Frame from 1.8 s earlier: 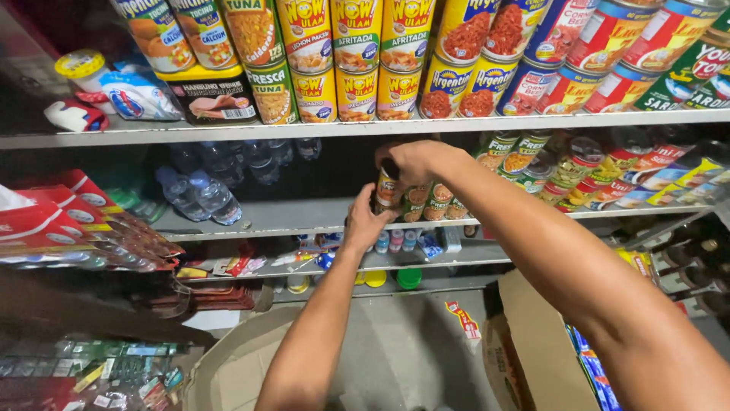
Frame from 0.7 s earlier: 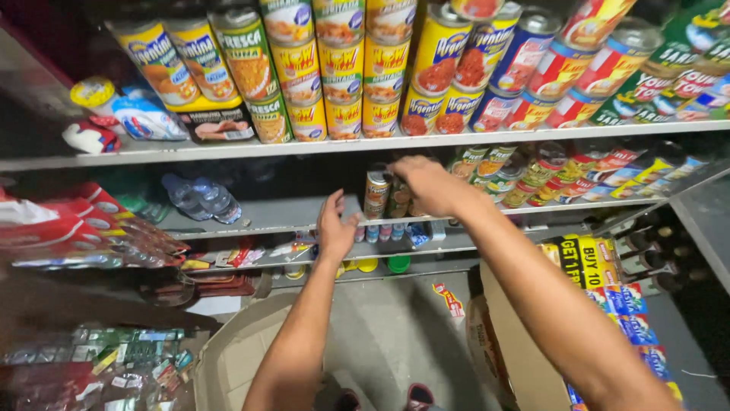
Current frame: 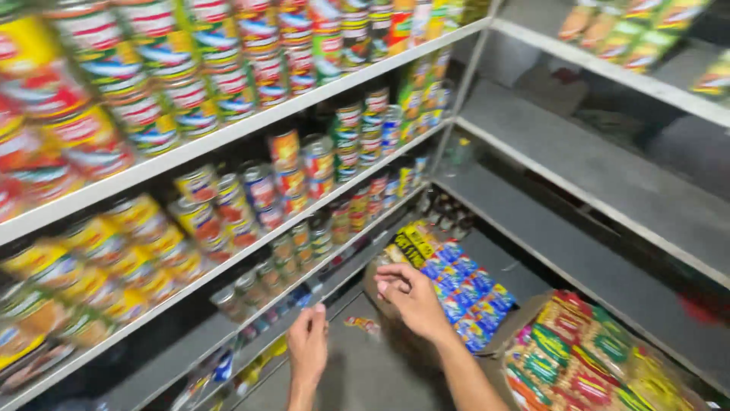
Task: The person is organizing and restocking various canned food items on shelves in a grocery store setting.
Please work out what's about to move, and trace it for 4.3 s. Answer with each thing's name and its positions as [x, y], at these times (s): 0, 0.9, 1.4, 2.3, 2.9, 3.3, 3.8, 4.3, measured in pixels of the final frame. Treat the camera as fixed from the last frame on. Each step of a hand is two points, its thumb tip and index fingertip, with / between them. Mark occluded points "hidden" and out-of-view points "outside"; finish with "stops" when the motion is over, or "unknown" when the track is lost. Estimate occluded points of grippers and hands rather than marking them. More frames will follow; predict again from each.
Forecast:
yellow Argentina meat can: hidden outside outside [716, 139] [391, 218] [272, 274] [234, 314] [218, 304]
left hand: [320, 302]/[325, 324] outside outside outside/[722, 107] [386, 219]/[374, 186] [289, 288]/[262, 254] [240, 312]/[229, 297] [228, 303]/[211, 293]
right hand: [385, 282]/[381, 271] outside outside [726, 147]/outside [407, 219]/[405, 185] [286, 277]/[283, 247] [249, 314]/[242, 299] [235, 297]/[225, 289]

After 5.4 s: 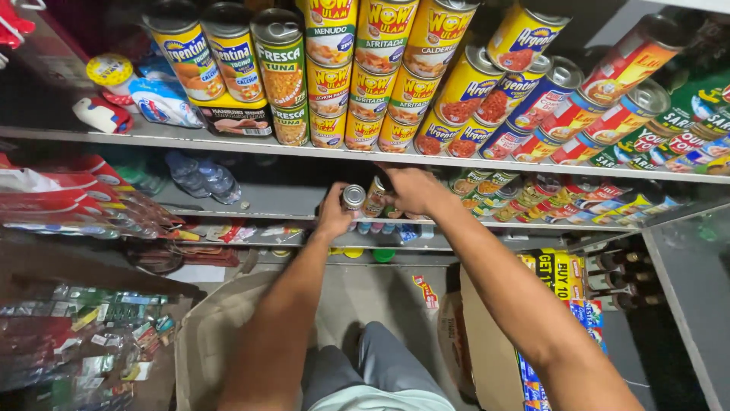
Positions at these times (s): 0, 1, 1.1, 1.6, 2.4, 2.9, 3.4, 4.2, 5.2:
left hand: [356, 211]/[345, 187] [355, 217]/[349, 186] [352, 219]/[337, 183] [371, 199]/[368, 216] outside outside outside outside outside
right hand: [381, 199]/[377, 159] [385, 199]/[378, 167] [386, 200]/[383, 165] [384, 214]/[389, 202] outside outside unknown

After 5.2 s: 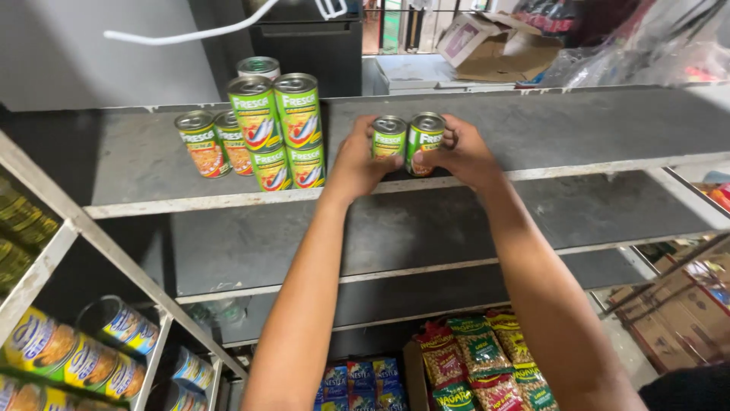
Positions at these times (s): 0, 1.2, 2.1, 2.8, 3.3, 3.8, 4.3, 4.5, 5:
green and orange Fresca tuna can: [424, 144] [426, 143] [421, 190] outside outside outside outside outside outside
green Fresca sardines can: [388, 139] [393, 145] [405, 149] hidden hidden hidden hidden hidden hidden
left hand: [400, 160]/[381, 120] [409, 167]/[375, 126] [397, 199]/[379, 166] outside outside outside outside outside outside
right hand: [419, 159]/[417, 126] [420, 159]/[418, 131] [441, 189]/[418, 162] outside outside outside outside outside outside

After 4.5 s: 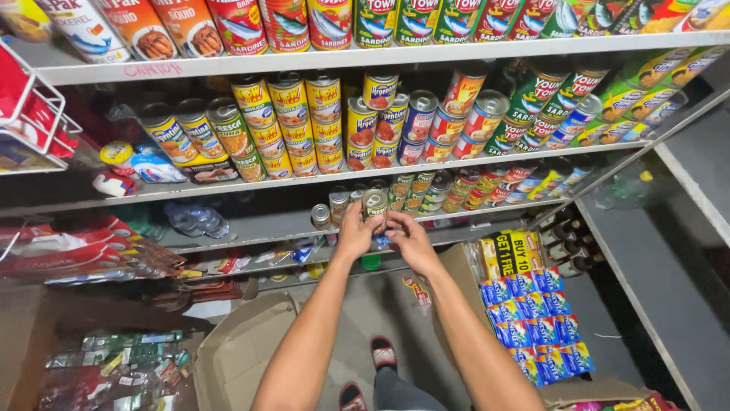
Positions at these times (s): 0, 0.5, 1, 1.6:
green and orange Fresca tuna can: [375, 209] [376, 191] stops
left hand: [380, 217]/[372, 199] [383, 193]/[374, 185] [384, 188]/[374, 165] [385, 181]/[378, 169]
right hand: [390, 231]/[388, 212] [392, 212]/[387, 191] [397, 213]/[390, 182] [395, 208]/[389, 178]

